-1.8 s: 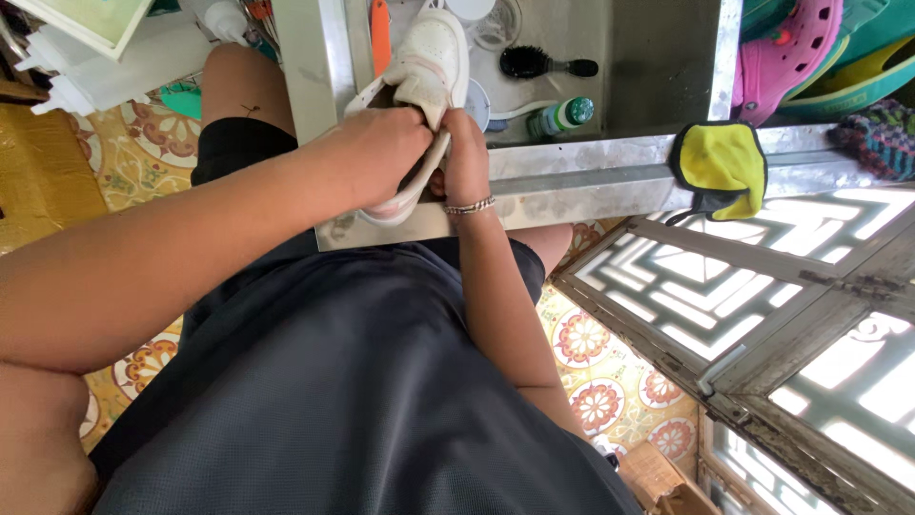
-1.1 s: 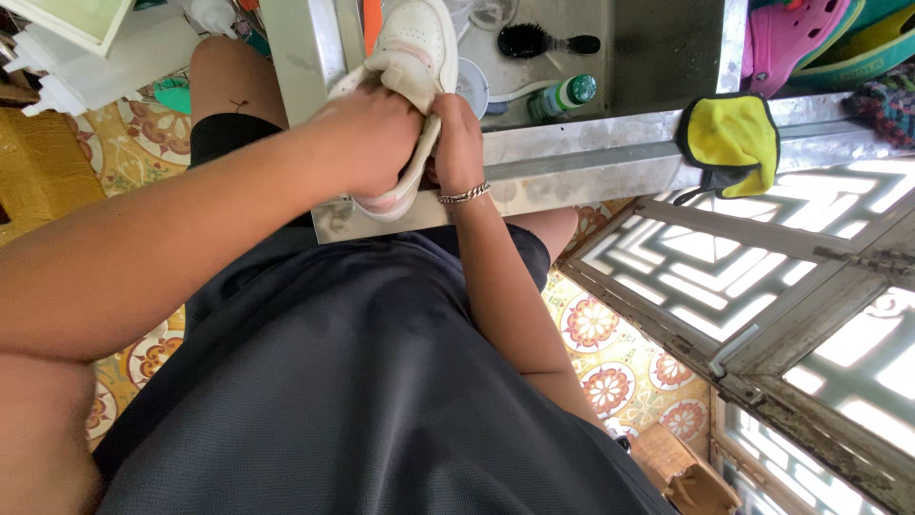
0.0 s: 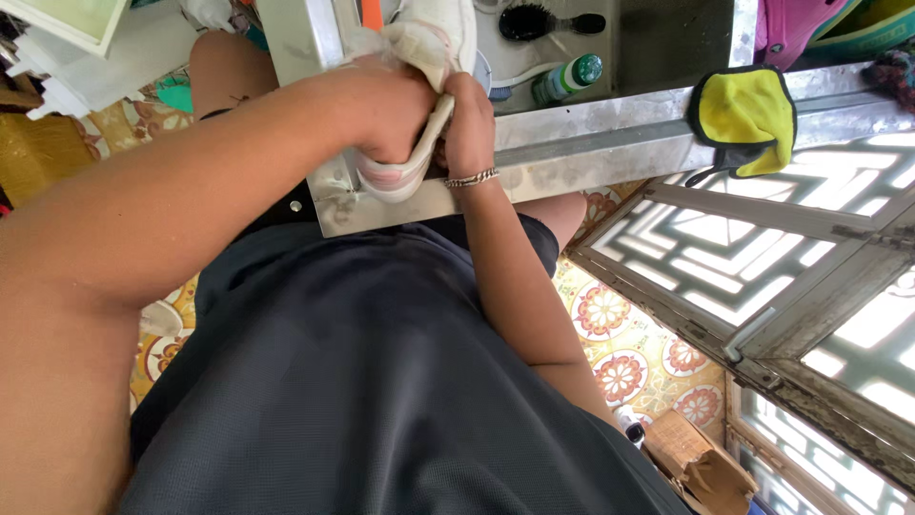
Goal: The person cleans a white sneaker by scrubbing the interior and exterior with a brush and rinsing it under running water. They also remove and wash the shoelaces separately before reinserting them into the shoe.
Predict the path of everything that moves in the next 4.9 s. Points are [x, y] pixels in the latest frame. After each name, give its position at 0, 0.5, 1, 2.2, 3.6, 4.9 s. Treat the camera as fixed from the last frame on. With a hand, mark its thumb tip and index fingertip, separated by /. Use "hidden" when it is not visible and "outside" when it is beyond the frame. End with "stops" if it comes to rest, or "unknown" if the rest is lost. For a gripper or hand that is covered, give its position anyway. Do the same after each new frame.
white sneaker with pink trim: [420, 64] [427, 59] [413, 84] outside outside outside
left hand: [406, 144]/[412, 125] [415, 129]/[433, 94] [404, 137]/[419, 134] outside outside outside
right hand: [460, 80]/[441, 97] [464, 78]/[443, 101] [466, 78]/[452, 94] outside outside outside

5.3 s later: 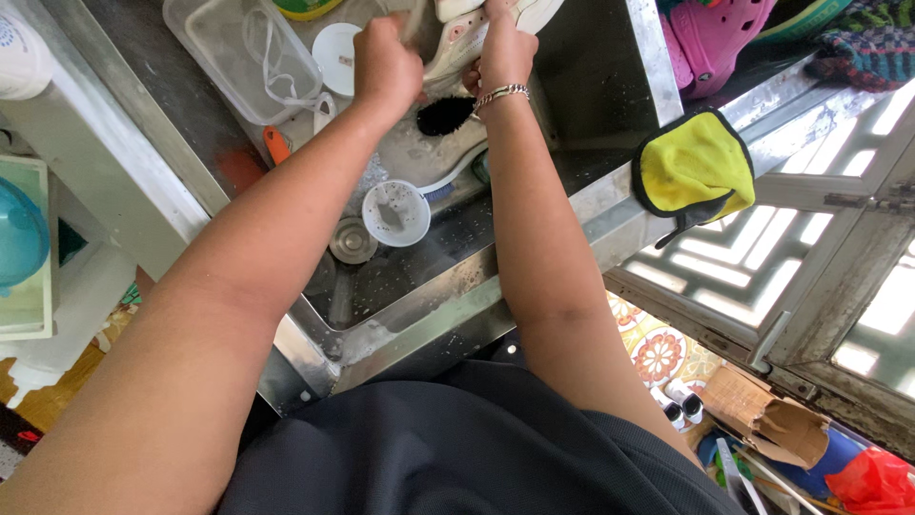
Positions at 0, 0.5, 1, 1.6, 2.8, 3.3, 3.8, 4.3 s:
white sneaker with pink trim: [457, 26] [459, 25] [455, 27] [456, 25] [428, 125] [408, 219] [229, 343] [292, 351]
white shoelace: hidden hidden hidden hidden [531, 67] [443, 249] [518, 226] [498, 78]
left hand: [410, 44]/[419, 22] [405, 41]/[415, 17] [407, 43]/[413, 18] [402, 38]/[397, 17] [375, 24]/[411, 29] [305, 269]/[302, 223] [224, 447]/[271, 390] [354, 418]/[312, 377]
right hand: outside/[486, 38] outside/[496, 29] outside/[489, 26] [486, 6]/[489, 35] [445, 108]/[499, 108] [404, 252]/[421, 213] [543, 207]/[510, 173] [521, 47]/[513, 61]

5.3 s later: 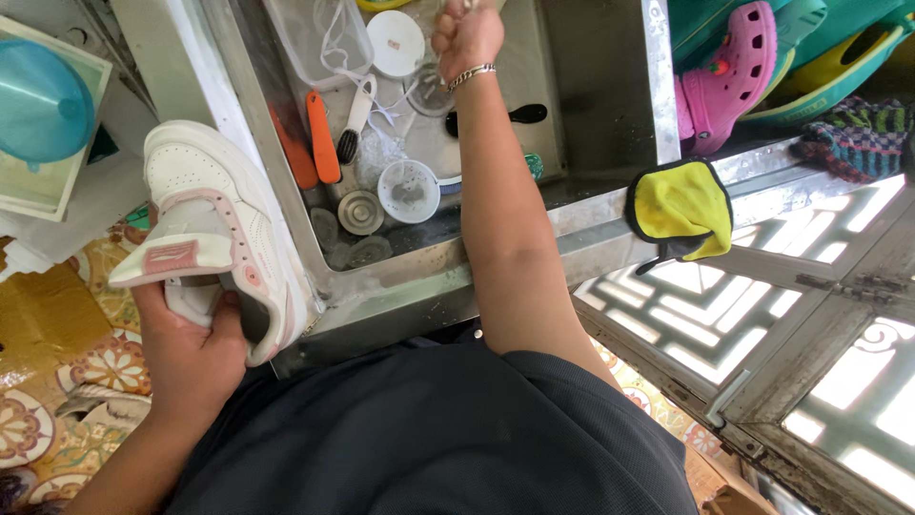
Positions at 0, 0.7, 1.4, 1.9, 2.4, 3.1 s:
white sneaker with pink trim: [222, 240] [216, 241] [205, 253] [199, 255] [188, 256] [279, 367]
white shoelace: [469, 6] [460, 15] [210, 325] [227, 291] [177, 334] hidden
left hand: [231, 296]/[171, 244] [224, 294]/[167, 243] [206, 294]/[146, 254] [199, 302]/[150, 259] [181, 302]/[132, 258] [206, 381]/[239, 379]
right hand: outside/[464, 4] outside/[474, 11] [227, 351]/[222, 329] [273, 337]/[247, 292] [220, 337]/[196, 324] [343, 342]/[364, 267]

